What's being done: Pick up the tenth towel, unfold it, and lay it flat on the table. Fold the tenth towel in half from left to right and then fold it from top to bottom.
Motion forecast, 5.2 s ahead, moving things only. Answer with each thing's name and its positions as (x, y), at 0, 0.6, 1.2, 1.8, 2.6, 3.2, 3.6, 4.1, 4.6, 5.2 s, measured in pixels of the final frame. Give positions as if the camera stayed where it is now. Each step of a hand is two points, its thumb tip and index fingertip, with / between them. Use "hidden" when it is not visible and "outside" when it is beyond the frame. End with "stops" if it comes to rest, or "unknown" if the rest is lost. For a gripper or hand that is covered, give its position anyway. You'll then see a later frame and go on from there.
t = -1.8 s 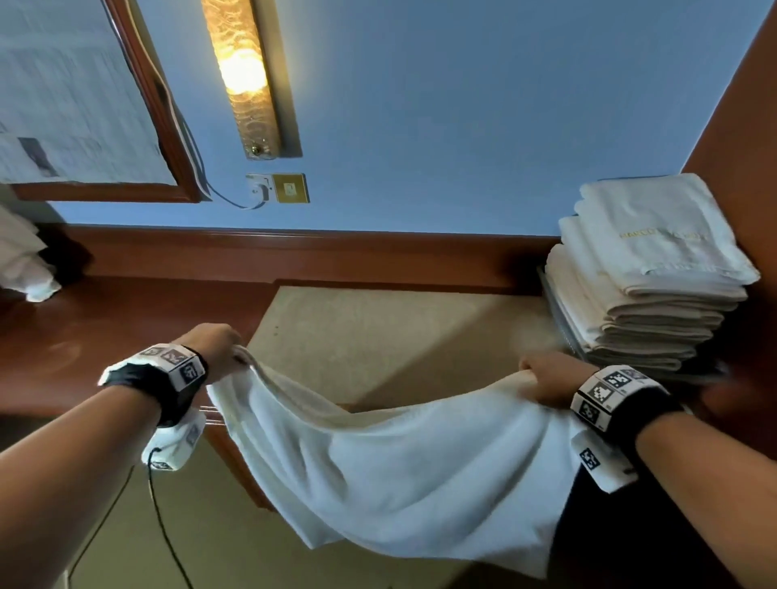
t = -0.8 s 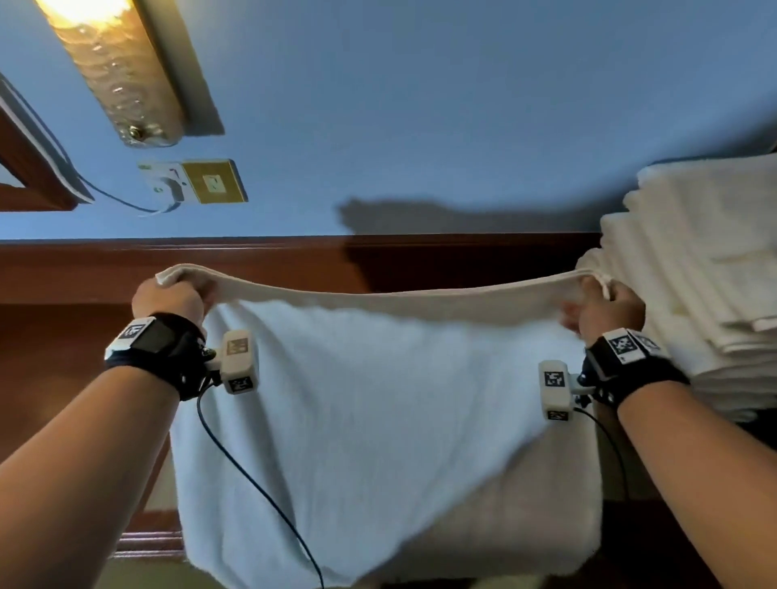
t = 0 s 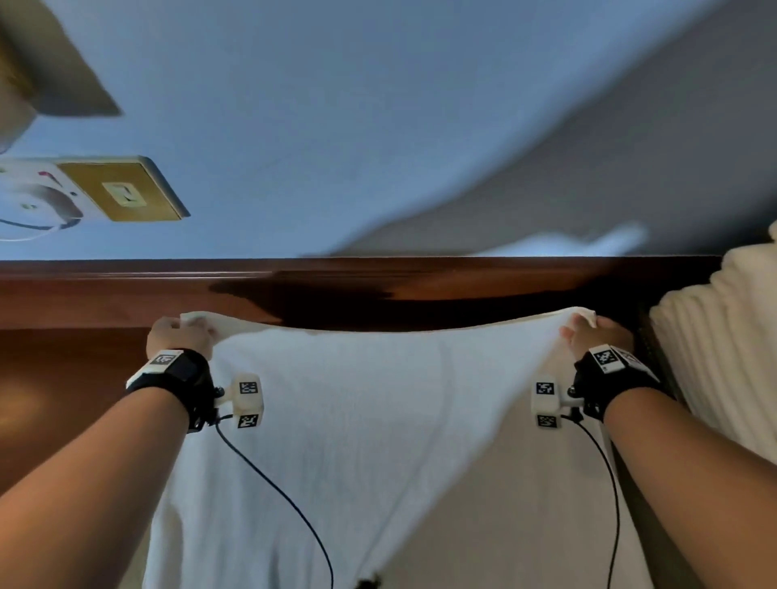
white towel with gold lettering: (391, 461) (395, 499) (395, 499) (395, 499) (395, 499) (388, 512) (385, 511) (386, 507) (388, 509) (385, 526)
left hand: (203, 321)/(187, 324) (366, 501)/(366, 456) outside/(428, 581) outside outside outside outside outside outside outside
right hand: (569, 318)/(579, 316) (500, 491)/(499, 446) outside/(643, 580) outside outside outside outside outside outside outside

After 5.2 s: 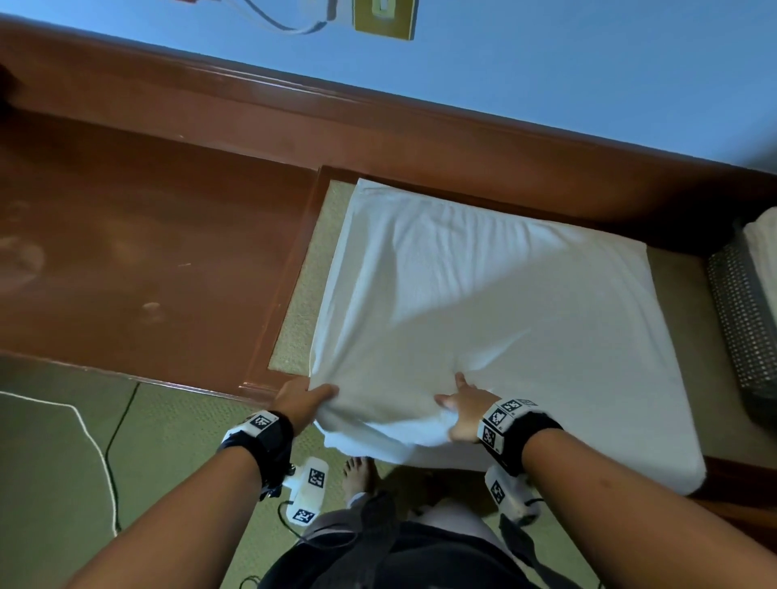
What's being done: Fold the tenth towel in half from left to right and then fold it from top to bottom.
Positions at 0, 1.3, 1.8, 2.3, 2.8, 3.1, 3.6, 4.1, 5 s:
white towel with gold lettering: (495, 334) (497, 326) (503, 322) (498, 326) (494, 329) (496, 330) (496, 330) (488, 312) (495, 317)
left hand: (341, 389)/(335, 395) (327, 409)/(345, 377) (313, 404)/(309, 392) (320, 405)/(312, 415) (295, 402)/(290, 406) (328, 370)/(311, 357) (309, 293)/(299, 297) (361, 205)/(346, 217) (353, 329)/(321, 319)
right hand: (455, 432)/(434, 393) (396, 398)/(369, 360) (388, 378)/(377, 374) (377, 389)/(366, 372) (408, 393)/(400, 363) (426, 391)/(414, 360) (435, 357)/(432, 346) (439, 278)/(438, 245) (432, 362)/(423, 319)

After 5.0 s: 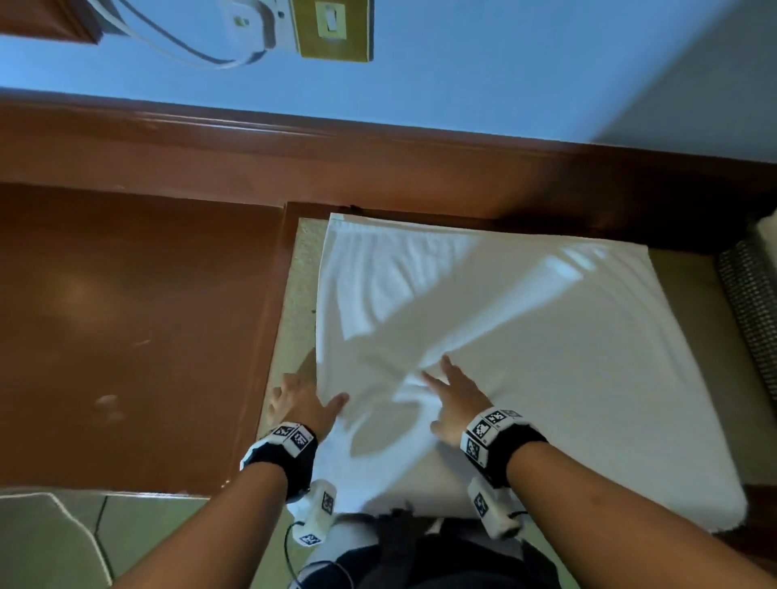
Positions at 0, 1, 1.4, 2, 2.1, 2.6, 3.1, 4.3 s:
white towel with gold lettering: (504, 364) (579, 407) (594, 417) (612, 432) (613, 433) (646, 464) (652, 486) (604, 370)
left hand: (345, 397)/(307, 385) (595, 494)/(573, 466) (512, 510)/(449, 503) (509, 571)/(468, 535) (501, 576)/(466, 540) outside outside (434, 338)/(438, 337)
right hand: (439, 426)/(422, 373) (658, 558)/(639, 505) (677, 571)/(660, 530) (573, 519)/(570, 503) (583, 514)/(579, 497) (604, 517)/(597, 501) (598, 578)/(594, 565) (527, 385)/(532, 347)

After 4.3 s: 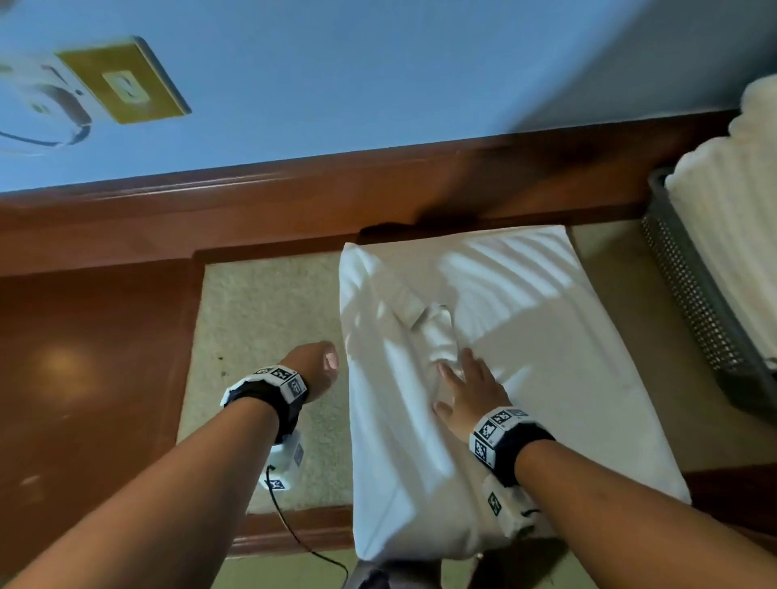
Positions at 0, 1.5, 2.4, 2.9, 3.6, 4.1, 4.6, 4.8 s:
white towel with gold lettering: (492, 376) (492, 376) (508, 449) (442, 438) (433, 413) (426, 393) (420, 349) (420, 349)
left hand: (331, 365)/(336, 363) (395, 379)/(344, 340) (422, 491)/(426, 504) (397, 522)/(387, 534) (377, 500)/(373, 500) (401, 382)/(396, 336) (376, 285)/(361, 250) (372, 265)/(343, 239)
right hand: (435, 397)/(441, 354) (542, 410)/(609, 383) (595, 540)/(587, 487) (534, 575)/(505, 530) (512, 505)/(499, 466) (473, 407)/(467, 363) (423, 298)/(441, 250) (404, 273)/(433, 224)

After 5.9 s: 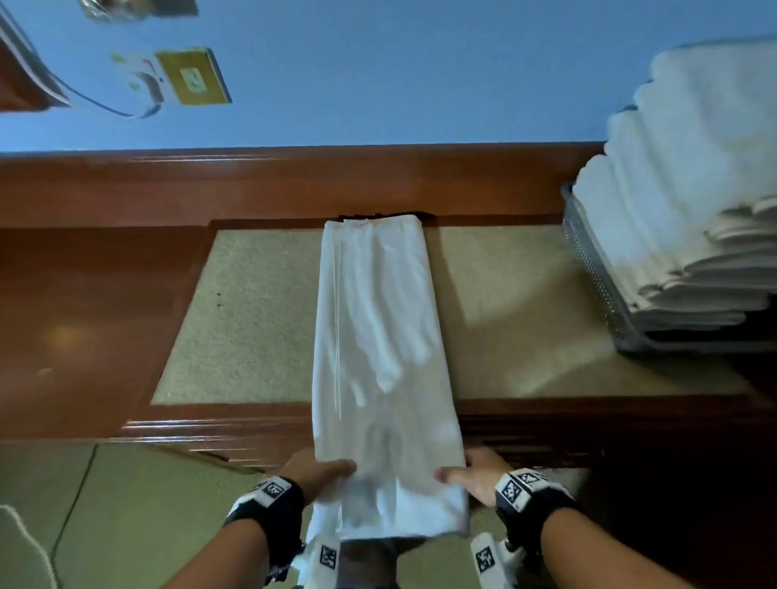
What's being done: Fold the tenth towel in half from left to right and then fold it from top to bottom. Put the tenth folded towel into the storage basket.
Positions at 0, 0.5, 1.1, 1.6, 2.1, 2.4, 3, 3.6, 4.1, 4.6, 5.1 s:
white towel with gold lettering: (380, 370) (404, 414) (395, 354) (379, 290) (376, 272) (379, 266) (382, 284) (366, 155) (368, 276) (373, 273) (455, 217)
left hand: (357, 463)/(343, 456) (363, 551)/(355, 533) (323, 385)/(331, 377) (334, 247)/(333, 234) (332, 219)/(333, 224) (333, 211)/(334, 222) (345, 232)/(333, 241) (313, 145)/(302, 139) (316, 304)/(309, 309) (342, 293)/(342, 294) (420, 182)/(419, 194)
right hand: (429, 477)/(436, 469) (503, 520)/(506, 474) (501, 362)/(480, 362) (448, 231)/(441, 234) (427, 221)/(427, 218) (423, 214)/(433, 215) (405, 229)/(418, 238) (422, 166)/(428, 132) (428, 303)/(438, 299) (414, 307)/(426, 312) (506, 231)/(507, 236)

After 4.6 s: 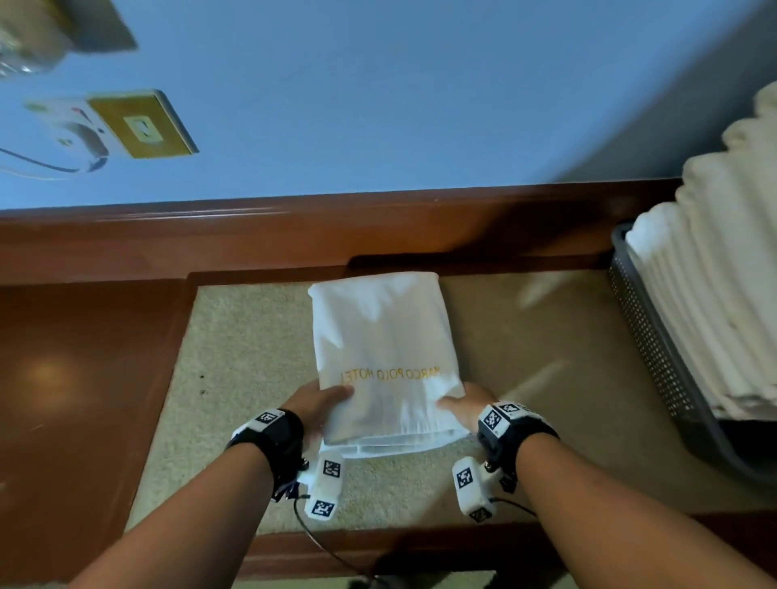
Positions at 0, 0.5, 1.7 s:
white towel with gold lettering: (386, 362) (505, 341) outside
left hand: (350, 394)/(349, 386) (461, 310)/(454, 307) outside
right hand: (437, 399)/(451, 399) (570, 348)/(569, 349) outside

